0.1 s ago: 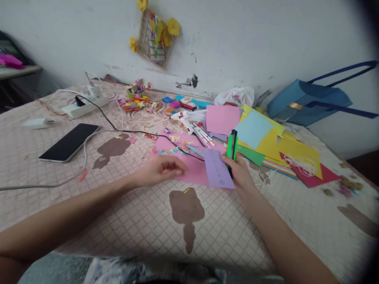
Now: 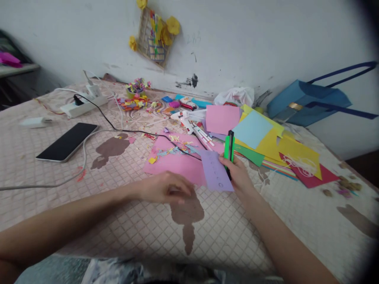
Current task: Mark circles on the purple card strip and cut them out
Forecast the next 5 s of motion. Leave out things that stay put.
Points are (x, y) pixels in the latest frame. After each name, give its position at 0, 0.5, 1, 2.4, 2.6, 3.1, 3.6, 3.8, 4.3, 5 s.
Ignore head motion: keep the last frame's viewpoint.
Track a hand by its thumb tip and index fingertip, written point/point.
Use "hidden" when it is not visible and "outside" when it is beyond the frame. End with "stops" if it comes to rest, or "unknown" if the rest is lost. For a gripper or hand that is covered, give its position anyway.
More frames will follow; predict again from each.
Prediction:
purple card strip with circles: (216, 171) (193, 186) (192, 186) (191, 187) (191, 187) (191, 187) (197, 216) (199, 218) (199, 216) (187, 214)
green and black utility knife: (229, 152) (208, 160) (212, 161) (199, 171) (213, 165) (224, 164) (223, 165) (220, 167) (217, 167) (218, 169)
left hand: (184, 193)/(191, 190) (179, 173)/(185, 169) (187, 193)/(194, 188) (184, 192)/(189, 195) (183, 187)/(189, 188) (185, 189)/(189, 171) (186, 180)/(188, 172) (193, 232)/(203, 209) (190, 222)/(193, 220) (182, 205)/(185, 211)
right hand: (219, 157)/(221, 158) (205, 172)/(209, 173) (207, 169)/(207, 166) (202, 175)/(197, 159) (217, 164)/(209, 160) (217, 166)/(219, 158) (219, 161)/(213, 155) (213, 162)/(211, 160) (217, 163)/(205, 157) (212, 169)/(206, 158)

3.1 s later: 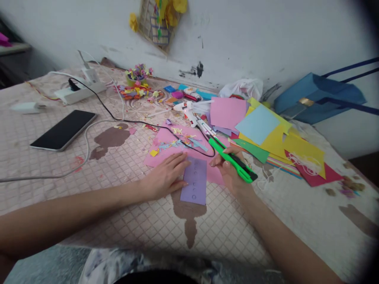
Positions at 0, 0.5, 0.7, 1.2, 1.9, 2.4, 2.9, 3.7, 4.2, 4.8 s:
purple card strip with circles: (194, 181) (200, 211) (201, 214) (201, 212) (190, 208) (189, 205) stops
green and black utility knife: (232, 159) (230, 161) (227, 163) (224, 162) (224, 164) (240, 160) (247, 160) (256, 159) (227, 149) (218, 141)
white glue gun with black cord: (187, 110) (187, 110) (187, 110) (187, 110) (187, 110) (187, 110) (187, 110) (189, 107) (186, 95) (186, 95)
bunch of white markers: (206, 128) (206, 128) (206, 128) (206, 128) (206, 128) (206, 128) (206, 128) (210, 126) (208, 114) (208, 114)
left hand: (187, 184)/(192, 165) (189, 175)/(192, 167) (196, 228)/(207, 205) (193, 218)/(196, 215) (185, 200)/(187, 206) (186, 177)/(194, 162) (212, 154)/(214, 144) (212, 142)/(217, 135) (193, 140)/(191, 135) (186, 133)/(186, 125)
right hand: (224, 161)/(225, 153) (226, 156)/(219, 150) (219, 157)/(216, 155) (224, 158)/(210, 152) (218, 164)/(212, 153) (228, 159)/(231, 153) unknown

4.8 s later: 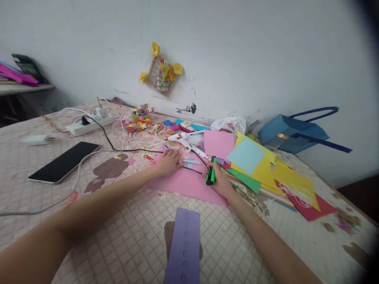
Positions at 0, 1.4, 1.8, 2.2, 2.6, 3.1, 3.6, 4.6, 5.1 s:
green and black utility knife: (211, 171) hidden (214, 187) (218, 179) (218, 179) (218, 179) (217, 179) (217, 180) (216, 183)
large pink paper sheet: (187, 177) (187, 170) (187, 168) (185, 161) (185, 160) (184, 160) (183, 160) (183, 162) (183, 164)
left hand: (182, 163)/(182, 155) (184, 194)/(194, 182) (187, 190)/(195, 179) (192, 203)/(199, 186) (173, 208)/(186, 194) (188, 207)/(197, 195) (194, 186)/(202, 176) (176, 211)/(187, 194) (166, 191)/(172, 181)

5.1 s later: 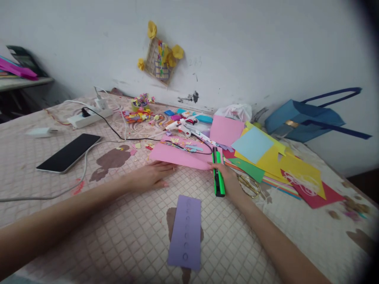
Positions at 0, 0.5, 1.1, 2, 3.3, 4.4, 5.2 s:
purple card strip with circles: (186, 230) (186, 230) (186, 230) (184, 219) (181, 206) stops
green and black utility knife: (218, 172) (217, 180) (220, 183) (221, 189) (213, 192) (213, 192) (219, 192)
left hand: (168, 180)/(173, 170) (163, 168)/(172, 163) (181, 183)/(186, 171) (183, 195)/(181, 191) (157, 206)/(173, 186) (147, 177)/(153, 173) (181, 241)/(193, 234)
right hand: (216, 175)/(208, 170) (212, 180)/(208, 178) (211, 184)/(207, 180) (206, 189)/(208, 184) (203, 192)/(198, 184) stops

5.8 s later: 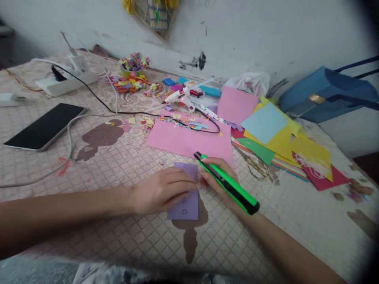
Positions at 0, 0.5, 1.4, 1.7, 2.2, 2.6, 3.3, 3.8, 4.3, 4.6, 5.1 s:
left hand: (188, 194)/(200, 190) (187, 203)/(199, 203) (178, 177)/(184, 165) (171, 166)/(181, 161) (179, 166)/(182, 158) (178, 161)/(180, 160) (177, 163)/(178, 164) (179, 170)/(180, 169) (182, 174)/(181, 174) (182, 173)/(181, 174) (181, 172)/(178, 174)
right hand: (204, 174)/(204, 163) (209, 171)/(205, 160) (206, 170)/(206, 155) (204, 171)/(204, 155) stops

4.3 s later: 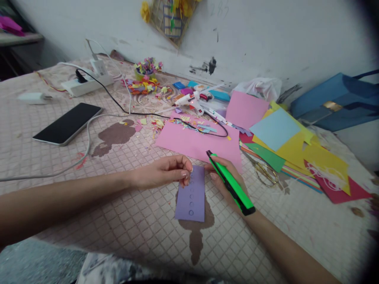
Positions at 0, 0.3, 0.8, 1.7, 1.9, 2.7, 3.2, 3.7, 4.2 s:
purple card strip with circles: (191, 193) (191, 193) (191, 193) (191, 193) (191, 193) (191, 192) (189, 206) stops
left hand: (192, 175)/(190, 174) (192, 174)/(191, 175) (191, 172)/(188, 174) (183, 164)/(182, 170) (178, 174)/(177, 169) (183, 168)/(189, 165) (183, 174)/(190, 173) (181, 173)/(189, 169) (181, 167)/(187, 171)

